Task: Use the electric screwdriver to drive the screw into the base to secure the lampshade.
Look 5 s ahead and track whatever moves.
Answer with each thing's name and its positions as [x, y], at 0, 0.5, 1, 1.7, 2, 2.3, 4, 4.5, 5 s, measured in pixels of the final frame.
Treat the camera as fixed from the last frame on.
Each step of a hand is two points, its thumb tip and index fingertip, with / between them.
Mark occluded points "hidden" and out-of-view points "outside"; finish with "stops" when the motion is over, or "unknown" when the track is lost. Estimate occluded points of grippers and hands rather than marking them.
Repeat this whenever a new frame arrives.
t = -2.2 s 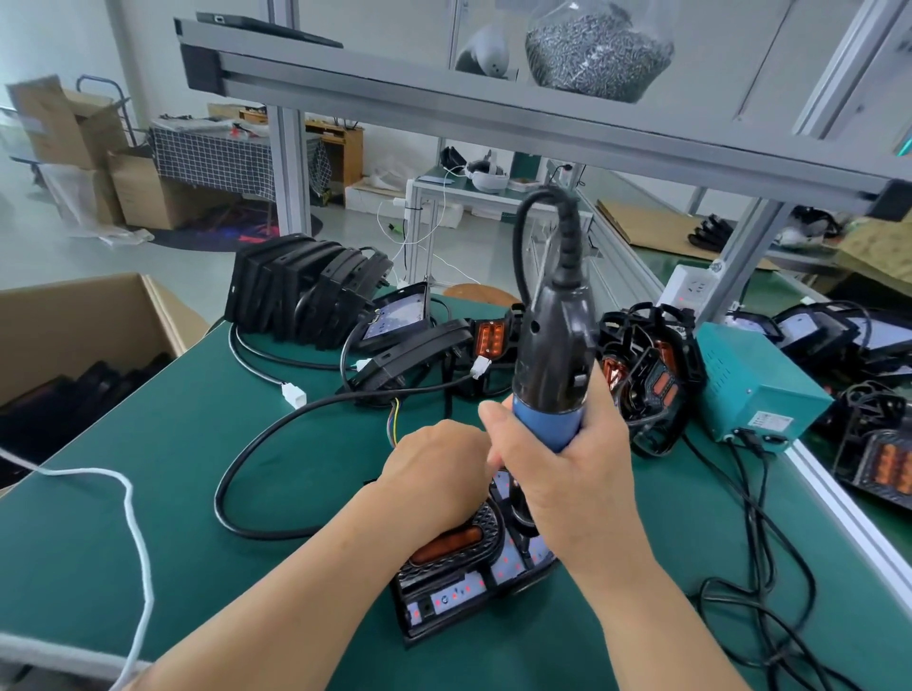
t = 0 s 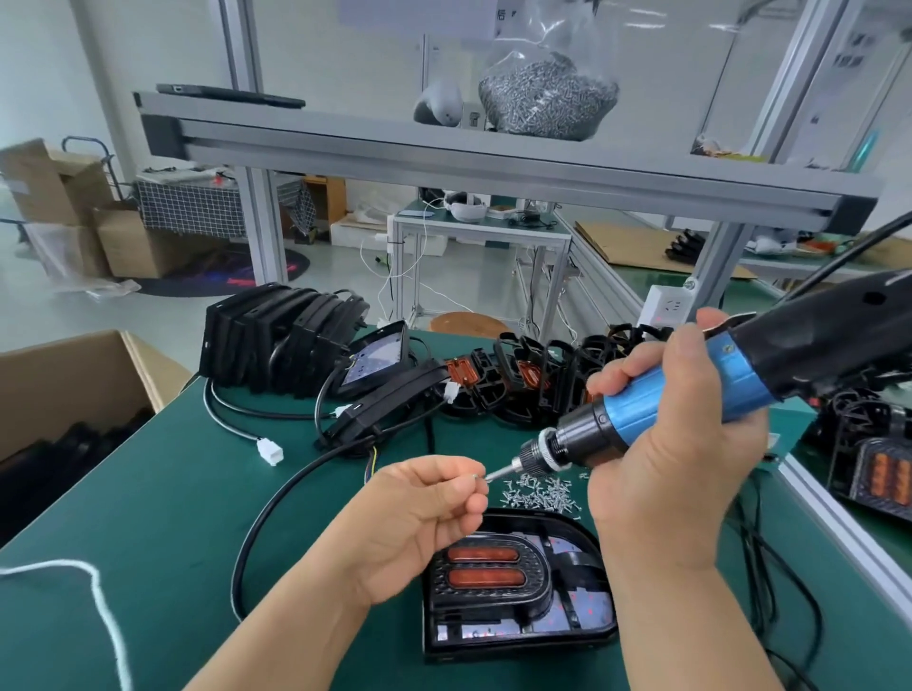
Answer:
blue and black electric screwdriver: hidden hidden [651, 352] [568, 386] [567, 388] [532, 388] hidden hidden [588, 353]
black assembled lamp with orange strips: [516, 581] [516, 581] [516, 581] [498, 578] stops
small silver screw: [483, 480] [468, 477] [447, 487] [433, 523] [434, 525] hidden [441, 501] [435, 492] [440, 498]
left hand: [475, 489]/[486, 478] [474, 476]/[481, 490] [422, 452]/[450, 462] [434, 503]/[443, 516] [436, 514]/[446, 513] [436, 515]/[444, 519] [442, 507]/[447, 508] [436, 499]/[447, 500] [442, 502]/[456, 506]

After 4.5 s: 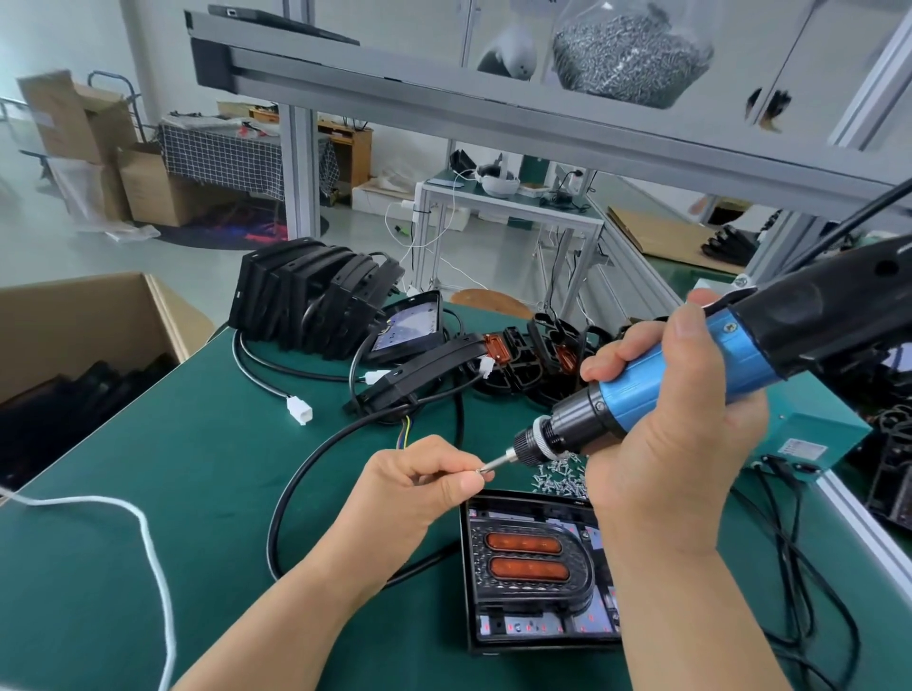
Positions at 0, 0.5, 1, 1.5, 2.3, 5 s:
blue and black electric screwdriver: hidden [704, 338] [722, 335] [594, 369] [556, 377] hidden
black assembled lamp with orange strips: [542, 568] [542, 568] [542, 568] [537, 567] [526, 566] [557, 578]
left hand: [483, 477]/[493, 480] [488, 481]/[502, 486] [488, 473]/[506, 469] [471, 472]/[450, 513] [466, 476]/[436, 517] [517, 452]/[526, 463]

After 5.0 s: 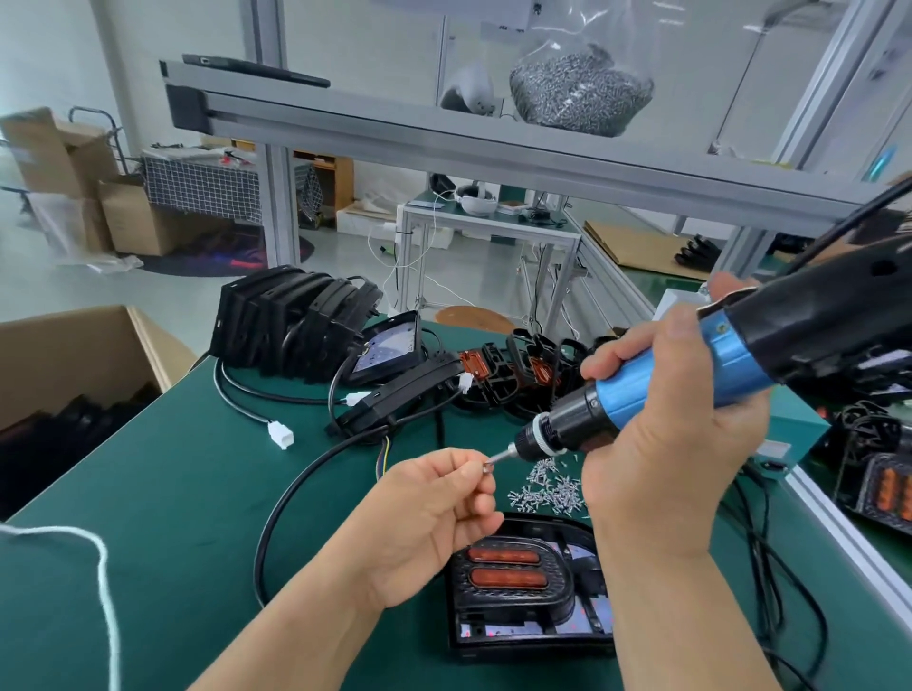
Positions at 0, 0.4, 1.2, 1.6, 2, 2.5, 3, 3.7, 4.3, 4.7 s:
blue and black electric screwdriver: hidden hidden hidden [667, 370] [616, 408] [577, 421] [556, 424] [519, 450] [528, 449] [640, 413]
black assembled lamp with orange strips: [530, 584] [530, 584] [530, 584] [527, 582] [522, 557] [520, 557] [515, 558] [483, 576] [487, 585] [550, 564]
small silver screw: [486, 463] [481, 466] [483, 468] [476, 499] [468, 552] hidden hidden hidden hidden hidden
left hand: [486, 465]/[494, 475] [483, 460]/[491, 465] [472, 444]/[491, 472] [479, 506]/[458, 526] [461, 483]/[462, 511] [449, 490]/[447, 525] [450, 491]/[451, 512] [450, 497]/[442, 521] [457, 496]/[453, 516] [469, 494]/[455, 523]

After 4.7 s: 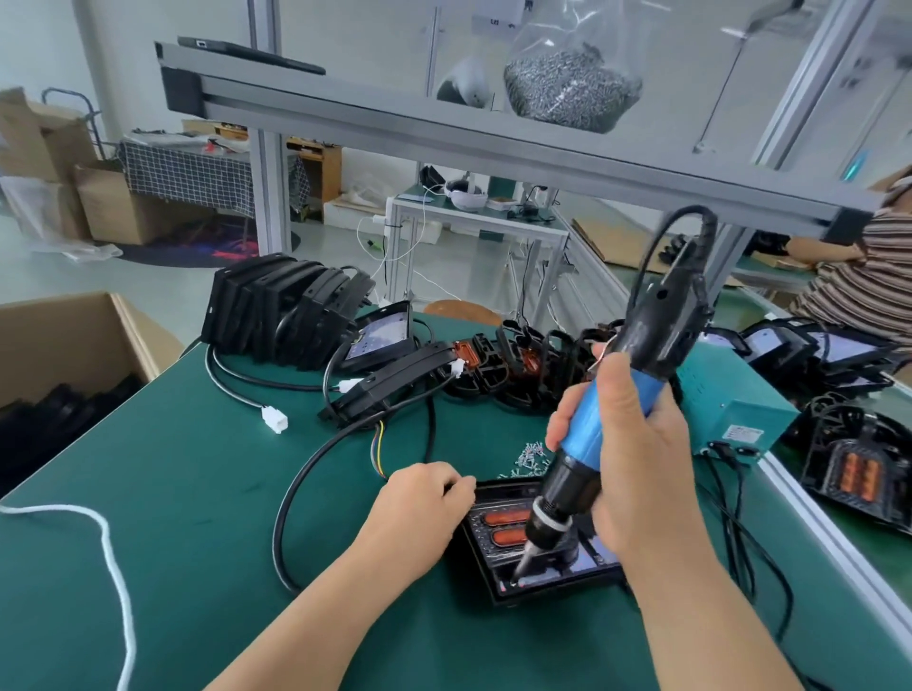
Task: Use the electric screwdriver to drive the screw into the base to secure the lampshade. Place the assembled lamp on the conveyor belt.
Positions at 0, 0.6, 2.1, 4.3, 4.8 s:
blue and black electric screwdriver: [627, 385] [656, 389] [667, 512] stops
black assembled lamp with orange strips: [539, 539] [547, 554] [579, 415] hidden outside
left hand: [462, 474]/[448, 502] [470, 482]/[472, 509] [396, 388]/[401, 411] unknown
right hand: [609, 346]/[591, 363] [658, 372]/[604, 366] [585, 424]/[545, 405] unknown

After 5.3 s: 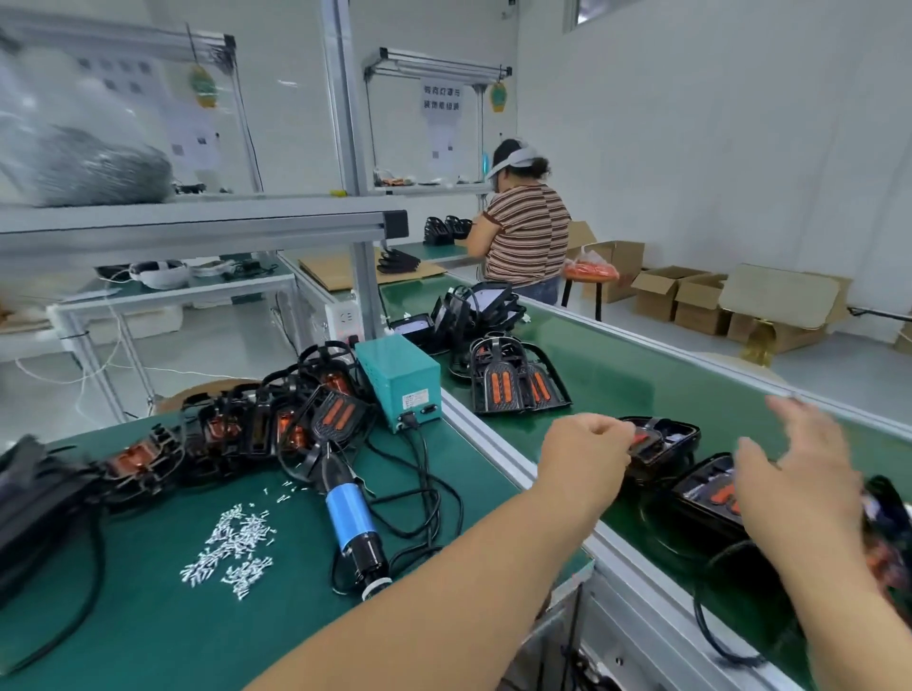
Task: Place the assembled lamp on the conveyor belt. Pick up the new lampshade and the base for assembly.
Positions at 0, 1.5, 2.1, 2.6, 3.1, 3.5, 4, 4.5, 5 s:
black lamp base with white LED board: [36, 513] outside [24, 596] [36, 637] [50, 684] outside outside outside [54, 686]
black lampshade frame with orange strips: [138, 462] [138, 462] [138, 462] [138, 462] [138, 462] [138, 462] [138, 462] [142, 494] [148, 500]
left hand: [627, 428]/[639, 439] outside [48, 643]/[0, 642] unknown
right hand: [743, 447]/[763, 400] [58, 562]/[101, 571] [43, 536]/[56, 550] unknown

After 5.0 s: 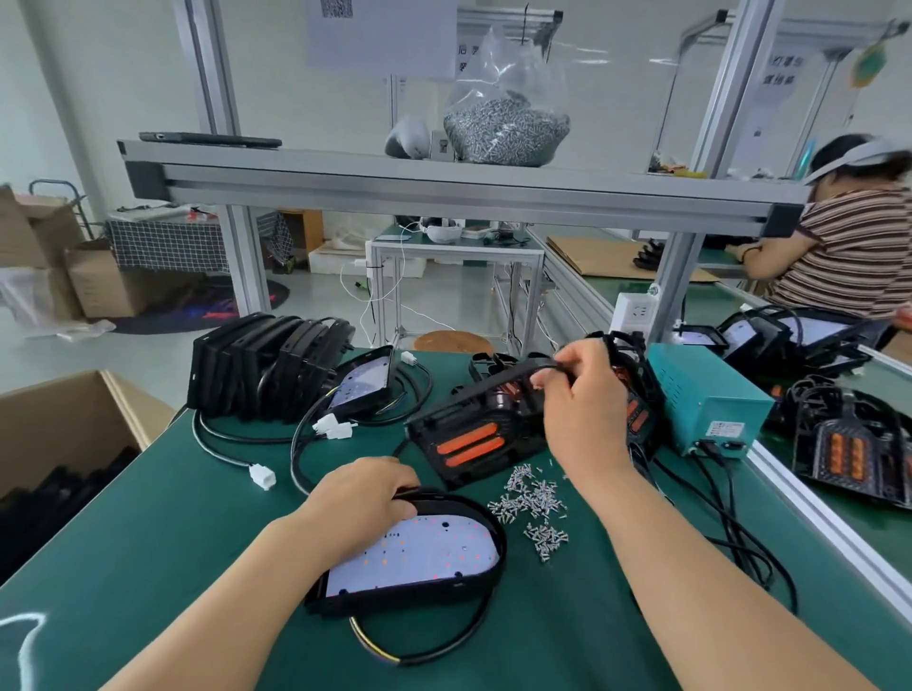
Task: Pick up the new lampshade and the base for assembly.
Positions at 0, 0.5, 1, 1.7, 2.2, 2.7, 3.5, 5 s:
black lamp base with white LED board: [410, 553] [410, 565] [410, 565] [410, 565] [410, 565] [415, 562] [412, 557] [439, 544]
black lampshade frame with orange strips: [477, 432] [461, 418] [428, 480] [420, 533] [423, 544] [409, 538] [406, 537] [439, 531]
left hand: [411, 501]/[412, 499] [385, 368]/[387, 340] [440, 502]/[447, 454] [429, 564]/[440, 518] [439, 577]/[449, 526] [365, 461]/[377, 439] [412, 458]/[399, 490] [502, 447]/[505, 441]
right hand: [547, 369]/[555, 364] [546, 427]/[524, 420] [474, 440]/[468, 455] [498, 510]/[495, 518] [451, 497]/[464, 514] [447, 485]/[459, 500] [443, 450]/[473, 490] [489, 447]/[493, 435]

